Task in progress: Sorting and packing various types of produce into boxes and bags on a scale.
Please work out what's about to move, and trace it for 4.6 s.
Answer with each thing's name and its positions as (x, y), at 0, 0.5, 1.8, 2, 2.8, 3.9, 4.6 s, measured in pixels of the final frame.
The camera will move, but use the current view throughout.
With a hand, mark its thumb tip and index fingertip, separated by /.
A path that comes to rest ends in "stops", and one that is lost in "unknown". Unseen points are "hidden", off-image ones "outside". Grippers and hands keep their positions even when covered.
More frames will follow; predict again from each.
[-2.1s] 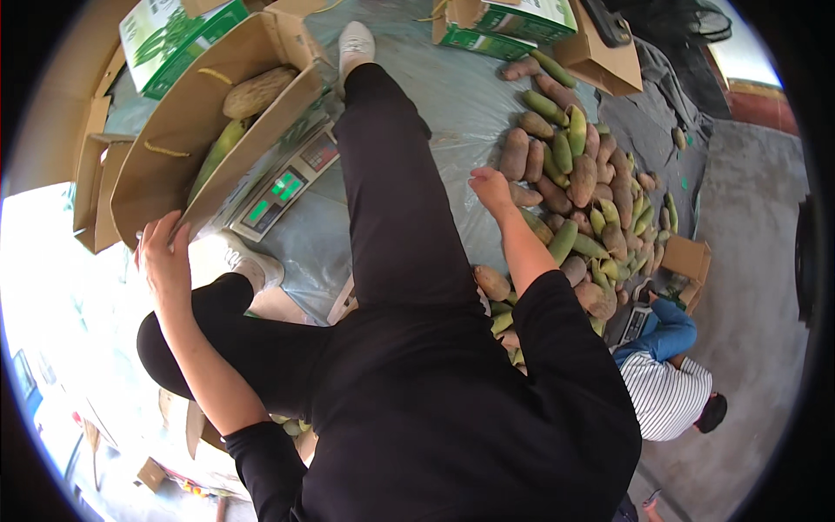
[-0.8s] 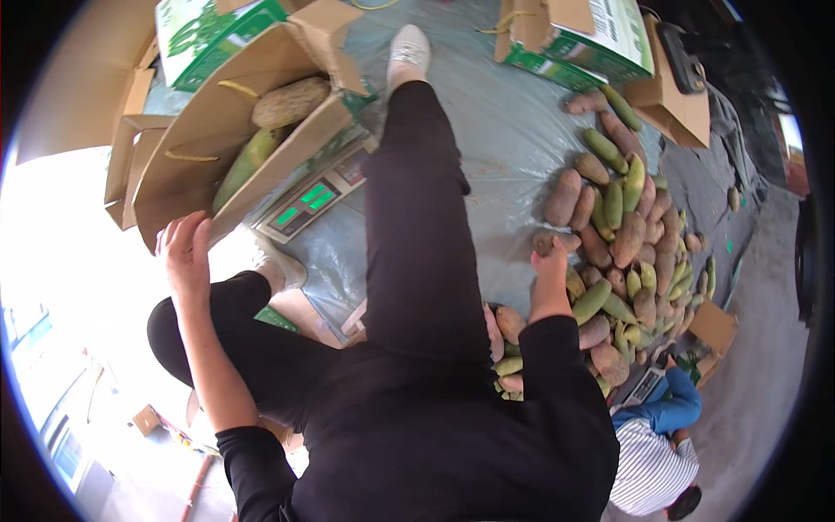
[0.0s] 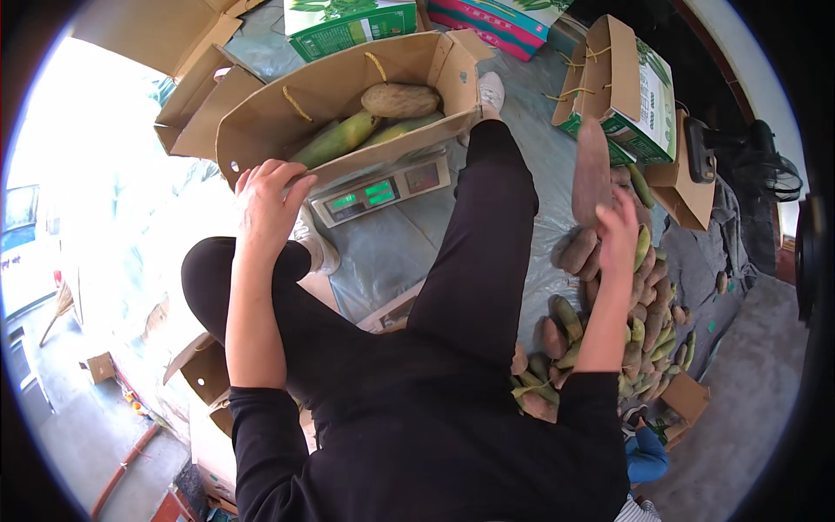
cardboard box with yellow rope handles: (350, 111) (350, 111) (350, 111) (351, 115) (349, 119) (214, 207) (205, 298)
tapered brown sweet potato: (591, 172) (354, 105) (369, 136) (369, 136) (364, 138) (237, 218) (213, 295)
left hand: (311, 179)/(301, 173) (307, 178)/(298, 169) (282, 164)/(277, 157) (280, 165)/(274, 155) (240, 159)/(233, 172) (177, 271)/(178, 267) (176, 333)/(175, 339)
right hand: (600, 209)/(608, 187) (388, 103)/(385, 68) (494, 104)/(493, 91) (492, 104)/(491, 93) (466, 78)/(487, 85) (287, 125)/(315, 122) (253, 223)/(268, 223)

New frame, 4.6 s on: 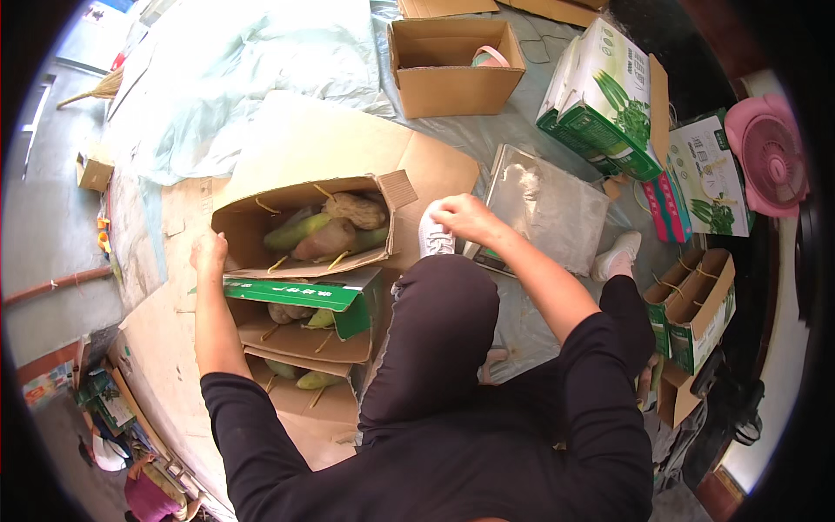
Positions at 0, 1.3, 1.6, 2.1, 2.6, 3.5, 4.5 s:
cardboard box with yellow rope handles: (307, 232) (367, 288) stops
cardboard box with yellow rope handles: (701, 308) (701, 308) (701, 308) (701, 313) (699, 312) (699, 297) (584, 226)
left hand: (229, 231)/(219, 233) (336, 252)/(337, 245) (477, 209)/(481, 198) (543, 234)/(543, 227) (540, 236)/(538, 230) (572, 241)/(598, 219) (531, 249)/(537, 238)
right hand: (431, 216)/(438, 224) (625, 288)/(622, 284) (667, 308)/(664, 305) (680, 326)/(690, 338) (682, 323)/(698, 328) (709, 407)/(713, 397) (676, 327)/(675, 315)

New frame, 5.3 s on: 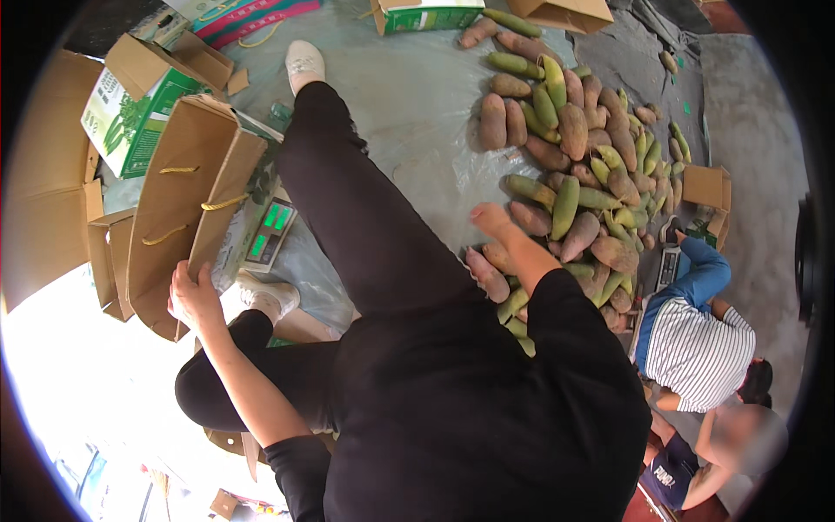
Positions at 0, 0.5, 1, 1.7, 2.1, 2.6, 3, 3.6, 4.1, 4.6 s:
plump tan sweet potato: (500, 257) (484, 260) (477, 211) (448, 85) (163, 115) (220, 158) (242, 173) stops
long pinkish sweet potato: (488, 275) (488, 275) (488, 275) (488, 275) (488, 275) (488, 275) (488, 275) (488, 275) (490, 277) (429, 259)
left hand: (206, 261)/(189, 258) (205, 263)/(190, 260) (211, 261)/(198, 258) (208, 184)/(211, 186) (218, 257)/(195, 242) (217, 255)/(211, 248) (212, 255)/(203, 249) (206, 252)/(194, 246) (205, 256)/(196, 250) (212, 254)/(205, 249)
right hand: (473, 222)/(476, 217) (485, 256)/(487, 246) (497, 251)/(502, 242) (471, 94)/(488, 58) (196, 107)/(167, 58) (246, 172)/(238, 173) (199, 161)/(183, 151) (471, 267)/(473, 246) (476, 255)/(480, 253) (490, 255)/(493, 242)

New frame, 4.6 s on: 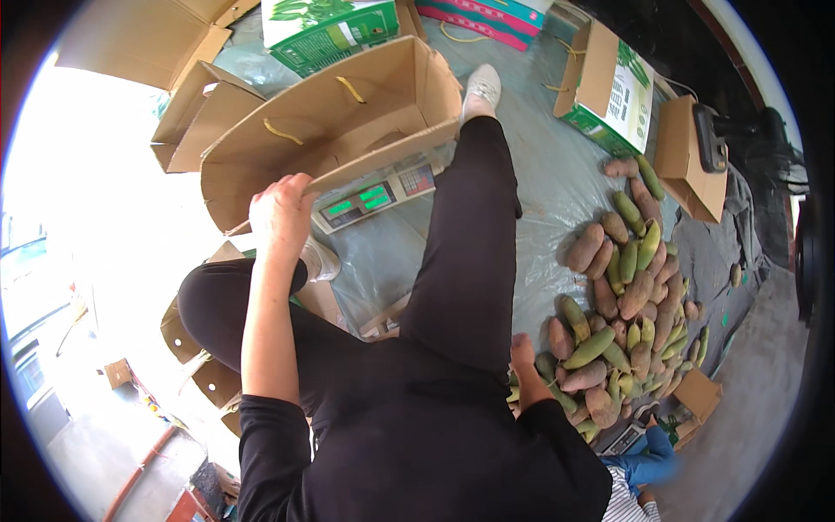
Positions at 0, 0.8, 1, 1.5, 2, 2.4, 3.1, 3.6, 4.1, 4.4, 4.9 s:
long pinkish sweet potato: (488, 332) (389, 82) (308, 137) (353, 141) stops
pointed purplish sweet potato: hidden hidden hidden hidden hidden hidden (527, 318) (600, 134) (307, 142) (284, 167) (320, 178)
left hand: (315, 194)/(311, 184) (320, 192)/(316, 188) (320, 193)/(315, 188) (317, 194)/(312, 180) (311, 193)/(304, 181) (312, 190)/(305, 180) (314, 194)/(311, 185) (323, 193)/(320, 188) (324, 197)/(324, 194) (322, 200)/(324, 199) (321, 199)/(313, 193)
right hand: (506, 345)/(515, 337) (394, 109)/(410, 29) (305, 146)/(308, 105) (339, 119)/(337, 104) (505, 309)/(513, 296) (480, 349)/(489, 336) (514, 327)/(528, 310) (621, 175)/(667, 120) (340, 145)/(312, 117) (309, 162)/(288, 151) (446, 78)/(443, 58)

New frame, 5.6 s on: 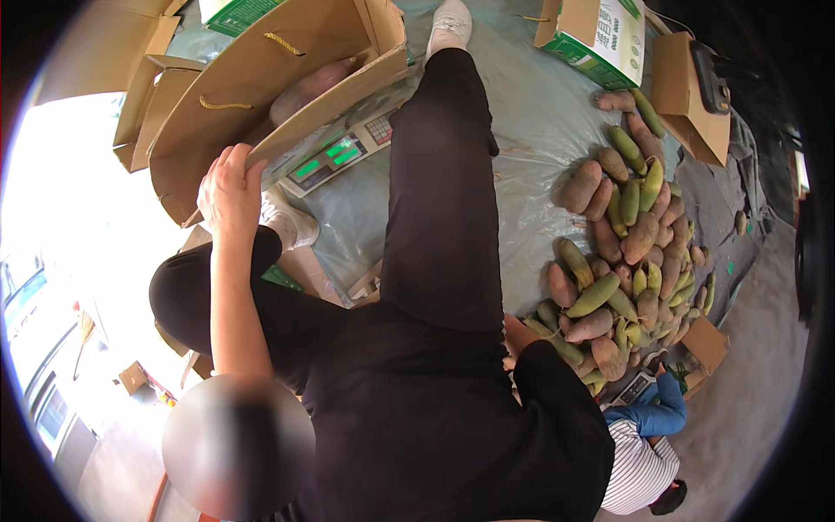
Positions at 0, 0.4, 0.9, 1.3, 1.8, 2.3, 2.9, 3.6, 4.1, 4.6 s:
green radish: (566, 350) (566, 350) (566, 350) (543, 337) outside (284, 78) (263, 129) stops
long pale green radish: (594, 295) (594, 295) (594, 295) (594, 295) (594, 295) (594, 295) (594, 295) (598, 275) (602, 274) (674, 123)
left hand: (260, 162)/(249, 155) (244, 163)/(229, 152) (258, 161)/(247, 150) (268, 163)/(259, 154) (269, 164)/(259, 155) (266, 164)/(256, 154) (261, 156)/(249, 144) (262, 161)/(249, 152) (270, 158)/(259, 151) (256, 168)/(238, 147)
right hand: (481, 294)/(483, 282) (485, 350)/(483, 339) (496, 343)/(497, 337) (535, 316)/(540, 294) (425, 43)/outside (269, 115)/(256, 97) (557, 271)/(560, 270) (584, 286)/(609, 286) (588, 281)/(613, 273) (685, 144)/(715, 120)

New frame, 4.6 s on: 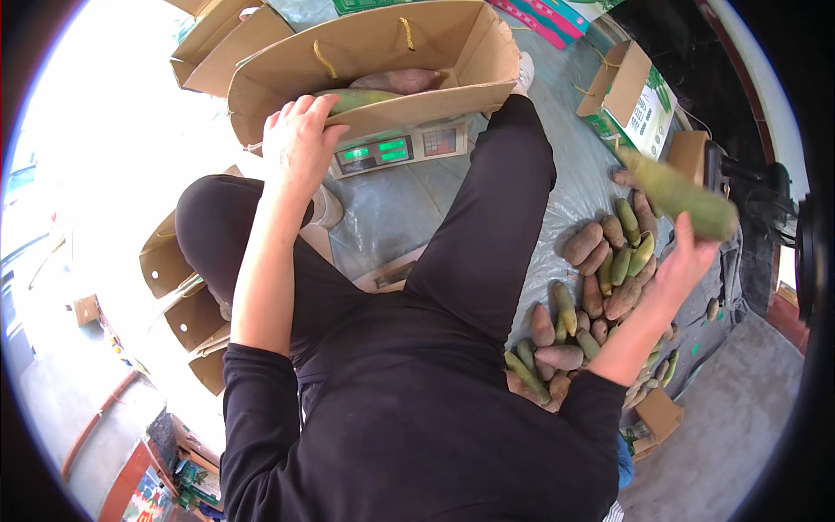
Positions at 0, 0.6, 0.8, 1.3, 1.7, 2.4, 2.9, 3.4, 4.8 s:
long pale green radish: (681, 196) (428, 63) (423, 73) stops
reddish sweet potato: (541, 325) (541, 325) (541, 325) (541, 325) (541, 325) (532, 328) (547, 299) (616, 88) (390, 84)
left hand: (343, 127)/(334, 101) (336, 132)/(328, 113) (333, 132)/(323, 114) (339, 120)/(325, 102) (331, 123)/(317, 105) (322, 132)/(314, 112) (317, 136)/(314, 115) (319, 133)/(319, 113) (318, 130)/(313, 111)
right hand: (687, 212)/(711, 200) (470, 49)/(480, 38) (548, 76)/(553, 64) (562, 289)/(566, 289) (542, 310)/(556, 305) (525, 319)/(534, 320) (544, 300)/(560, 295) (619, 106)/(637, 82) (547, 210)/(548, 203)

